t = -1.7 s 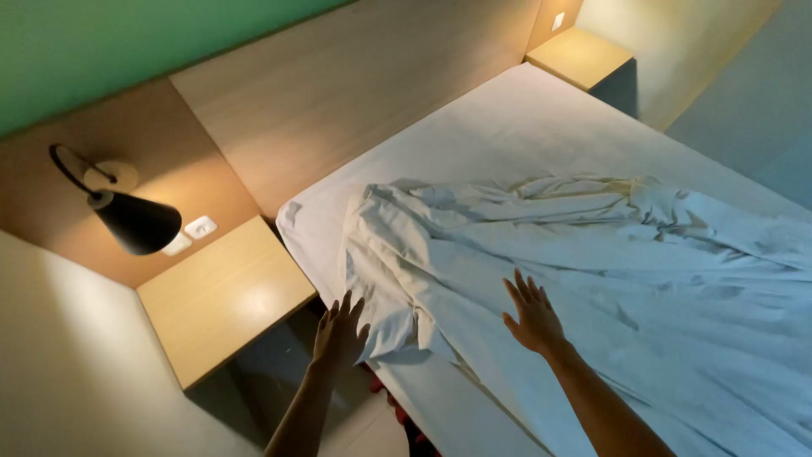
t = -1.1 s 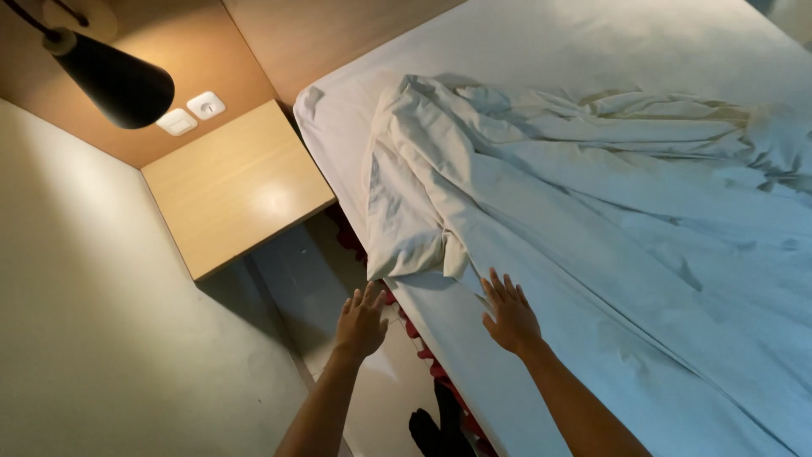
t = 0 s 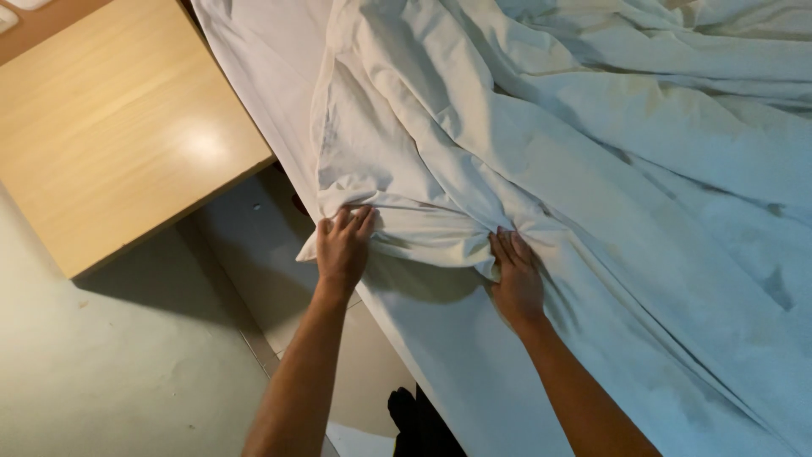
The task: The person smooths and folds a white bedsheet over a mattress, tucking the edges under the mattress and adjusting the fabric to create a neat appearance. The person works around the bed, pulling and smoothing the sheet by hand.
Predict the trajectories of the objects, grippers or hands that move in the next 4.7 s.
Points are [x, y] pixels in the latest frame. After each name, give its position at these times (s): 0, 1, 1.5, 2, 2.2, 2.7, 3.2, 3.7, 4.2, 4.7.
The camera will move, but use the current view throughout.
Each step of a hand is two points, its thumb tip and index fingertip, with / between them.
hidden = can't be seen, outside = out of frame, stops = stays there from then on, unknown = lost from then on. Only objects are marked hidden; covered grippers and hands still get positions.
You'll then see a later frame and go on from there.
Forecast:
white bedsheet: [647, 203] [684, 208] [684, 208] [684, 208] [684, 208] [684, 208] [684, 208] [684, 208] [744, 306] [747, 291]
left hand: [364, 230]/[371, 209] [244, 333]/[229, 289] [261, 385]/[233, 323] outside/[315, 433] outside outside outside outside/[439, 447] [496, 437]/[520, 374] [511, 343]/[517, 322]
right hand: [491, 281]/[493, 234] [356, 376]/[356, 317] [527, 391]/[540, 319] outside outside outside outside outside outside/[558, 383] [569, 375]/[579, 334]

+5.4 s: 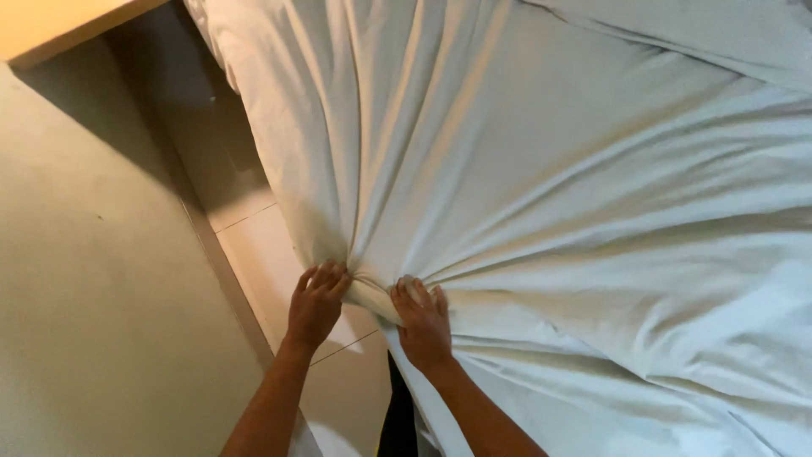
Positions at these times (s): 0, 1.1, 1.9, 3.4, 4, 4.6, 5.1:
white bedsheet: [558, 152] [569, 129] [568, 135] [675, 203] stops
left hand: [339, 284]/[348, 273] [486, 302]/[484, 241] [466, 289]/[478, 256] outside/[508, 445] outside outside outside
right hand: [403, 320]/[395, 285] [540, 306]/[563, 251] [552, 293]/[552, 255] outside outside outside outside

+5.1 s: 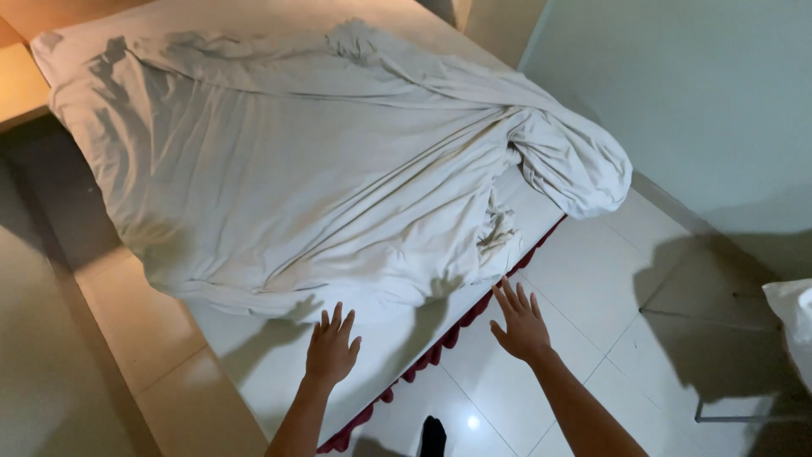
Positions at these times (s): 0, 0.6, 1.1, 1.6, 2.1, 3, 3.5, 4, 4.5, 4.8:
white bedsheet: [330, 159] [330, 159] [377, 156] [386, 152] [392, 125] [379, 125] [364, 124] [371, 130] [363, 135] [357, 132]
left hand: [359, 340]/[351, 313] [404, 307]/[396, 282] [453, 270]/[436, 247] [438, 266]/[438, 248] [422, 272]/[425, 250] [428, 259]/[411, 228] [378, 263]/[358, 217] [369, 286]/[353, 232] [339, 282]/[312, 245] [322, 264]/[318, 261]
right hand: [493, 325]/[495, 288] [474, 285]/[473, 255] [473, 263]/[472, 239] [479, 265]/[475, 241] [491, 268]/[491, 235] [446, 241]/[426, 205] [453, 250]/[434, 219] [416, 290]/[396, 229] [423, 247]/[388, 208] [396, 249]/[383, 216]

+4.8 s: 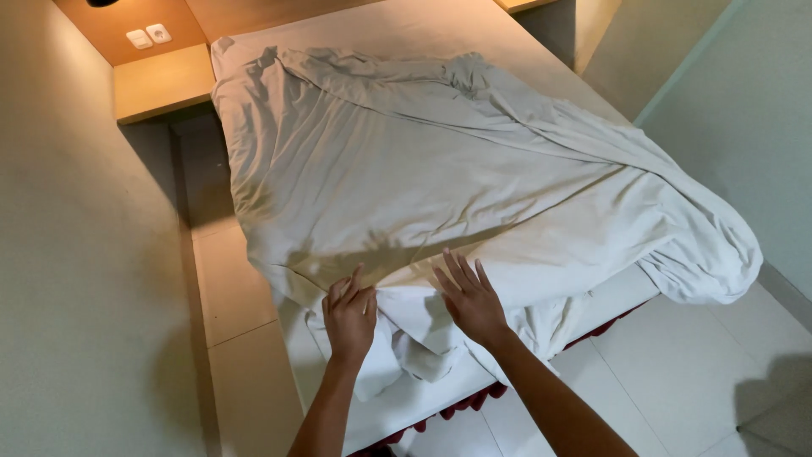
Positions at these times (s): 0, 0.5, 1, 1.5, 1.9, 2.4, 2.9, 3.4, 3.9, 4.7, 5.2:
white bedsheet: [431, 171] [424, 169] [421, 163] [413, 165] [419, 164] [418, 166] [428, 167] [419, 172] [415, 176] [430, 184] [419, 191]
left hand: [374, 295]/[371, 292] [360, 273]/[358, 269] [401, 292]/[373, 259] [405, 288]/[382, 255] [399, 295]/[385, 259] [384, 274]/[380, 243] [373, 275]/[369, 247] [402, 285]/[397, 248] [376, 259]/[384, 243] [402, 332]/[407, 298] [359, 350]/[377, 328]
right hand: [443, 295]/[435, 263] [422, 329]/[420, 284] [427, 280]/[420, 261] [422, 250]/[421, 226] [455, 285]/[441, 259] [441, 269]/[422, 234] [444, 263]/[447, 241] [441, 307]/[463, 270] [463, 308]/[461, 280] [425, 377]/[417, 335] [391, 398]/[381, 359]

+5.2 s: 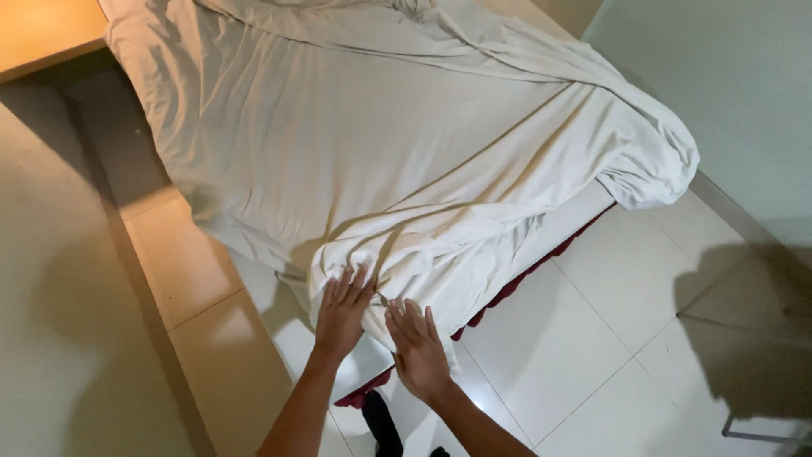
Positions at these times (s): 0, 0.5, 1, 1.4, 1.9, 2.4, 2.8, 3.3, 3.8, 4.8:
white bedsheet: [393, 140] [386, 151] [391, 147] [391, 147] [391, 147] [391, 147] [391, 147] [391, 147] [447, 128] [458, 122]
left hand: [357, 309]/[375, 282] [295, 348]/[321, 302] [329, 358]/[321, 321] [394, 329]/[389, 290] [487, 283]/[489, 246] [509, 238]/[513, 208] [492, 235]/[491, 209] [504, 251]/[492, 224] [482, 207]/[484, 196] [522, 203]/[503, 189]
right hand: [402, 351]/[387, 311] [347, 380]/[335, 342] [404, 382]/[400, 337] [507, 355]/[509, 310] [639, 331]/[656, 289] [658, 286]/[671, 248] [632, 266]/[642, 231] [585, 244]/[584, 216] [549, 211]/[544, 186] [533, 190]/[524, 168]

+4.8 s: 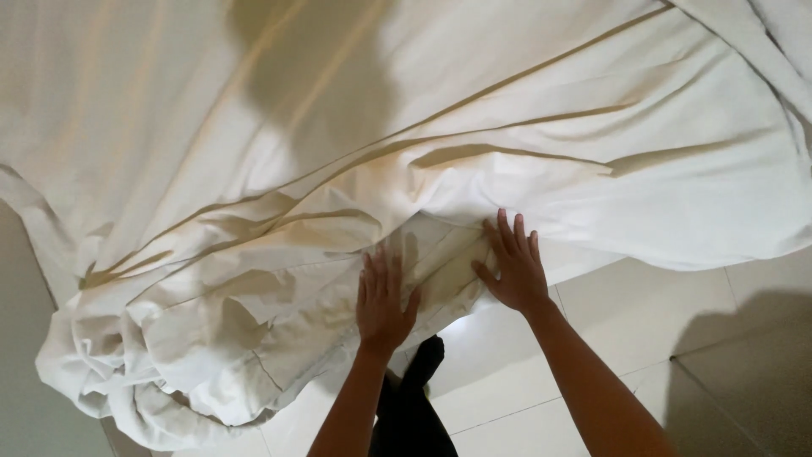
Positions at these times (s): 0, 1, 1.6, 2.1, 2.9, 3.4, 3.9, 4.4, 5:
white bedsheet: [393, 89] [448, 109] [426, 119] [353, 139] [72, 32] outside outside outside outside
left hand: [420, 288]/[396, 252] [480, 291]/[461, 255] [465, 304]/[447, 268] [399, 345]/[378, 308] [212, 442]/[192, 400] outside/[180, 454] outside/[288, 449] [403, 358]/[311, 329] [423, 385]/[419, 365]
right hand: [473, 265]/[488, 220] [508, 248]/[520, 215] [498, 263]/[509, 230] [432, 308]/[445, 274] [271, 409]/[235, 360] [268, 383]/[178, 364] [356, 416]/[313, 384] [606, 271]/[620, 212] [521, 277]/[589, 214]

